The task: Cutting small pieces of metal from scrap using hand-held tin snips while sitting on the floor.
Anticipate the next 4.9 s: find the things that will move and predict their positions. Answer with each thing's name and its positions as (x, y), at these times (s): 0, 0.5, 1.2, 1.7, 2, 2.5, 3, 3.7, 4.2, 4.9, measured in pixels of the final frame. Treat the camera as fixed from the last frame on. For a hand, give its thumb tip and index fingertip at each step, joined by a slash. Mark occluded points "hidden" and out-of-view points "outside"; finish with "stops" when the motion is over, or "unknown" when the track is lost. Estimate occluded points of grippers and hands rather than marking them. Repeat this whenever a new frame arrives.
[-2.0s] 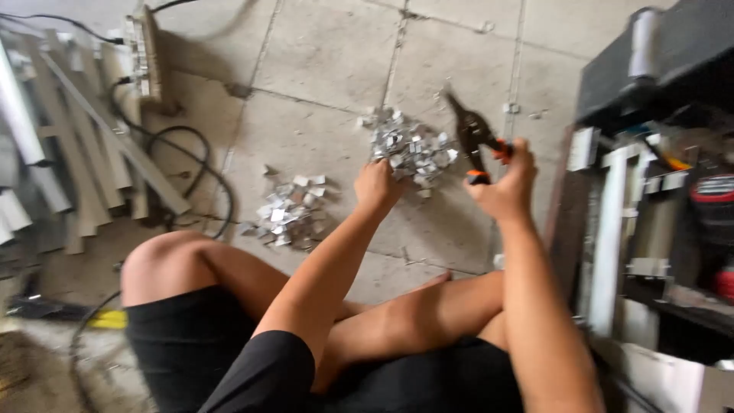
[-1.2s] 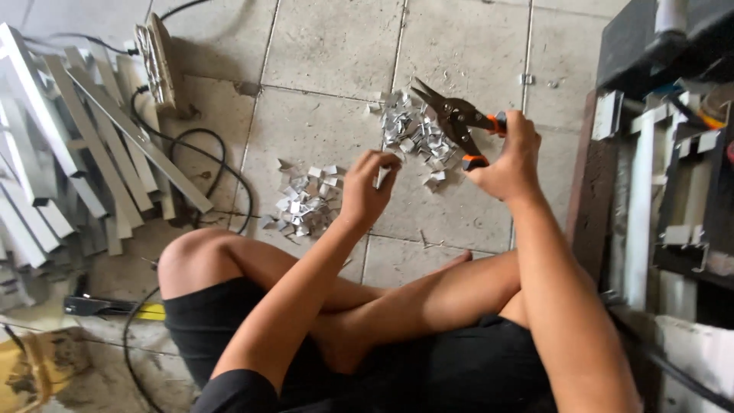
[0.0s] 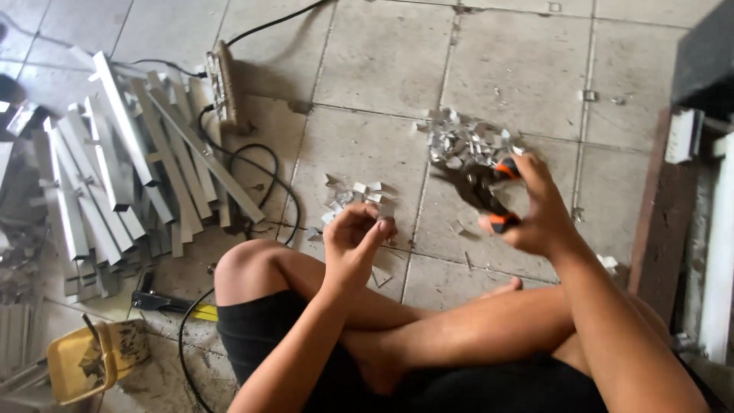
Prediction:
tin snips with orange and black handles: (476, 185) (418, 222) (439, 203) (434, 224) (435, 225) (507, 146) (492, 152) (418, 237) (414, 245) (533, 129)
small aluminium angle piece: (383, 218) (358, 214) (341, 214) (361, 232) (361, 238) hidden hidden hidden hidden hidden
small aluminium angle piece: (456, 227) (456, 227) (456, 227) (456, 227) (456, 227) (456, 227) (443, 233) (372, 212) (356, 216) (375, 186)
left hand: (384, 224)/(376, 218) (369, 224)/(360, 227) (353, 215)/(346, 208) (362, 235)/(364, 229) (360, 242)/(365, 238) (383, 235)/(380, 213) (436, 242)/(439, 236) (366, 224)/(345, 223) (358, 226)/(337, 232) (376, 203)/(372, 181)
right hand: (481, 228)/(497, 173) (439, 248)/(456, 197) (459, 227)/(461, 201) (478, 231)/(463, 185) (466, 210)/(470, 195) (512, 174)/(535, 156) (513, 183)/(535, 167) (465, 256)/(452, 202) (454, 257)/(442, 212) (525, 154)/(564, 125)

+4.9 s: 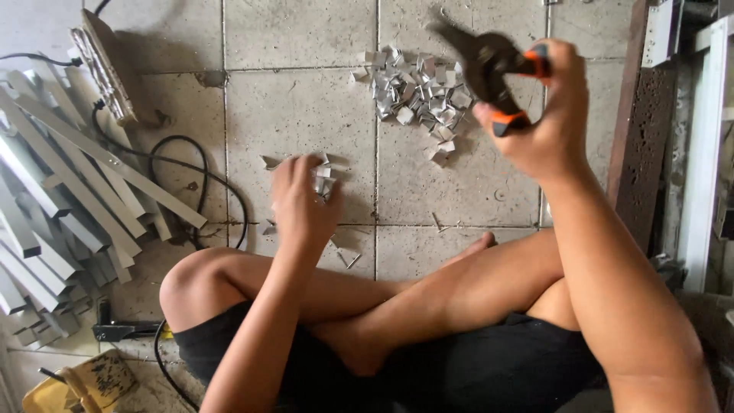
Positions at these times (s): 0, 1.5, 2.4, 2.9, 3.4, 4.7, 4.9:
tin snips with orange and black handles: (490, 63) (412, 174) (399, 182) (384, 218) (389, 230) (538, 80) (505, 73)
small aluminium angle piece: hidden (335, 215) (338, 212) (312, 231) (318, 242) hidden hidden
left hand: (336, 182)/(323, 161) (344, 222)/(331, 210) (344, 214)/(331, 199) (307, 230)/(299, 226) (313, 240)/(302, 238) (337, 214)/(330, 184) (427, 181)/(421, 165)
right hand: (485, 95)/(525, 52) (448, 196)/(442, 138) (453, 200)/(435, 146) (422, 232)/(414, 184) (413, 247)/(410, 194) (511, 115)/(538, 99) (496, 116)/(531, 82)

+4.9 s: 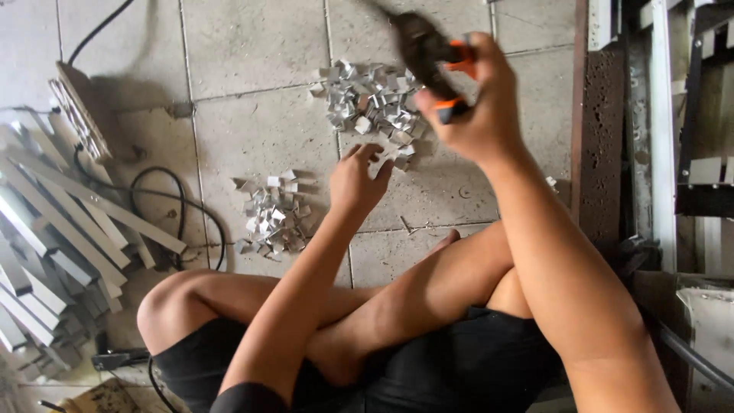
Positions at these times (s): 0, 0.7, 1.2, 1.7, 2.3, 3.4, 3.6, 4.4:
tin snips with orange and black handles: (422, 48) (382, 79) (366, 137) (351, 196) (362, 192) (387, 82) (377, 93) (359, 150)
small aluminium angle piece: hidden (381, 139) (310, 202) (253, 229) (250, 233) hidden hidden hidden
small aluminium angle piece: hidden hidden (373, 165) (373, 165) (373, 165) (373, 165) (373, 165) (297, 210)
left hand: (387, 166)/(381, 151) (381, 148)/(383, 149) (313, 206)/(299, 183) (261, 224)/(234, 205) (256, 230)/(226, 213) (311, 208)/(295, 182) (369, 182)/(372, 153) (297, 216)/(282, 212)
right hand: (423, 94)/(449, 54) (413, 117)/(437, 66) (401, 167)/(402, 111) (395, 197)/(364, 152) (403, 185)/(376, 160) (405, 123)/(422, 88) (394, 124)/(418, 91) (390, 178)/(399, 134)

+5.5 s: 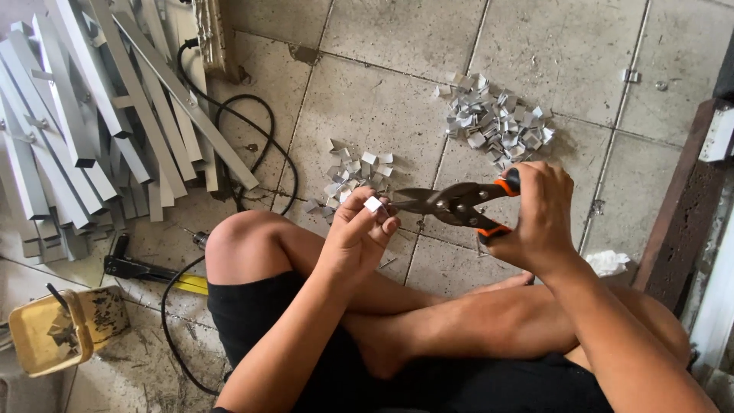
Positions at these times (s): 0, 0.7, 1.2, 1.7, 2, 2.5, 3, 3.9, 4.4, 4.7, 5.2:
tin snips with orange and black handles: (456, 204) (460, 206) (466, 206) (624, 130) (704, 144) (631, 125) (606, 126) (582, 131) (572, 135) (547, 148) (479, 192)
small aluminium angle piece: (373, 204) (380, 206) (383, 217) (355, 182) hidden hidden hidden hidden hidden hidden hidden
small aluminium angle piece: hidden hidden hidden hidden hidden (438, 138) (436, 143) (431, 151) (434, 133) (404, 163) (367, 177)
left hand: (375, 207)/(371, 192) (380, 213)/(374, 198) (384, 222)/(385, 210) (355, 191)/(356, 182) (375, 162)/(370, 144) (446, 141)/(446, 132) (438, 148)/(438, 147) (429, 148)/(437, 135) (439, 134)/(431, 128) (394, 164)/(396, 164) (372, 183)/(370, 174)
right hand: (490, 221)/(503, 176) (489, 198)/(514, 182) (488, 195)/(519, 178) (595, 152)/(617, 153) (643, 138)/(655, 143) (611, 142)/(631, 151) (596, 148)/(615, 152) (575, 155)/(596, 152) (566, 163)/(590, 155) (540, 172)/(565, 154) (487, 226)/(517, 180)

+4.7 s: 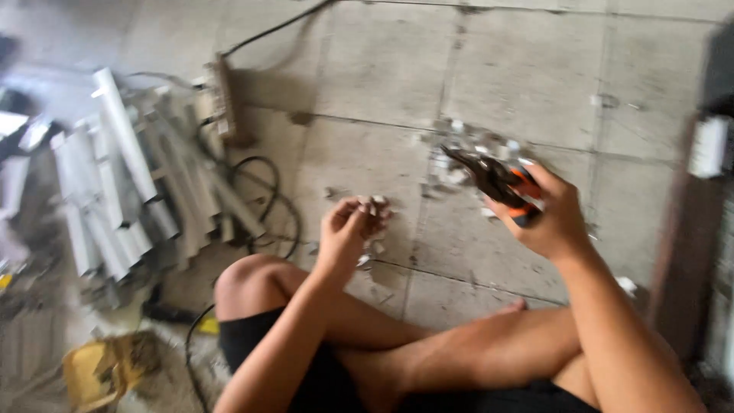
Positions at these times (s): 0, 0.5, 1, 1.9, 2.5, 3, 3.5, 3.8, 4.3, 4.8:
tin snips with orange and black handles: (493, 178) (442, 222) (431, 240) (426, 257) (426, 266) (430, 246) (417, 251) (416, 252) (472, 190) (536, 149)
small aluminium angle piece: (374, 203) (334, 219) (350, 232) (350, 256) (351, 264) (350, 242) (361, 250) (363, 251) (348, 229) hidden
left hand: (365, 205)/(368, 204) (338, 223)/(336, 216) (360, 231)/(355, 230) (357, 255)/(353, 251) (358, 265)/(358, 260) (351, 245)/(349, 239) (364, 250)/(361, 244) (367, 256)/(361, 250) (354, 231)/(353, 228) (411, 188)/(411, 185)
right hand: (492, 200)/(509, 181) (454, 253)/(472, 208) (450, 256)/(461, 212) (452, 270)/(450, 230) (450, 269)/(449, 239) (442, 261)/(445, 229) (429, 266)/(445, 228) (429, 272)/(443, 230) (484, 210)/(495, 182) (505, 190)/(533, 171)

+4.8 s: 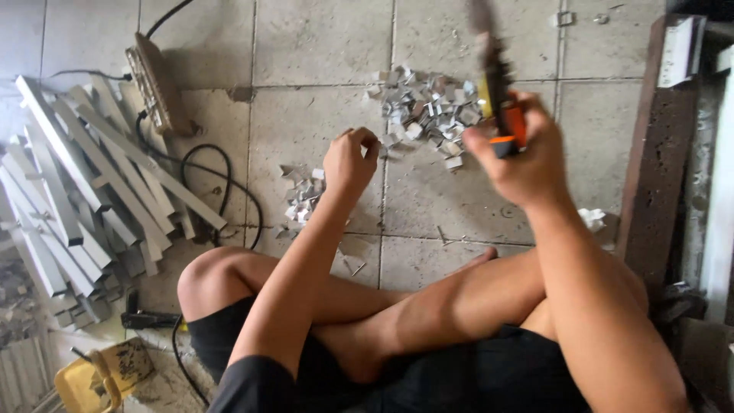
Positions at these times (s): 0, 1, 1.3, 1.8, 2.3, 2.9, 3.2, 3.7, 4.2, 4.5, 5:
tin snips with orange and black handles: (497, 86) (392, 205) (389, 217) (400, 220) (382, 224) (394, 227) (397, 235) (484, 123) (468, 110) (432, 137) (404, 193)
small aluminium angle piece: (382, 150) (304, 218) (287, 232) (275, 250) (278, 246) (270, 260) (268, 274) (301, 202) hidden hidden hidden
small aluminium angle piece: (400, 143) (400, 143) (400, 143) (400, 143) (400, 143) (400, 143) (400, 143) (400, 143) (381, 163) (368, 174) (294, 222)
left hand: (375, 147)/(375, 143) (321, 217)/(312, 212) (298, 228)/(292, 225) (290, 241)/(284, 243) (289, 237)/(284, 241) (283, 251)/(282, 257) (286, 267)/(282, 271) (309, 213)/(302, 192) (392, 164)/(386, 157) (368, 177)/(363, 170) (293, 219)/(285, 218)
right hand: (468, 136)/(495, 111) (412, 236)/(419, 181) (410, 238)/(415, 182) (423, 212)/(418, 196) (412, 235)/(403, 188) (419, 220)/(411, 188) (420, 215)/(410, 201) (461, 165)/(484, 147) (455, 154)/(478, 136) (442, 182)/(468, 151) (417, 234)/(417, 188)

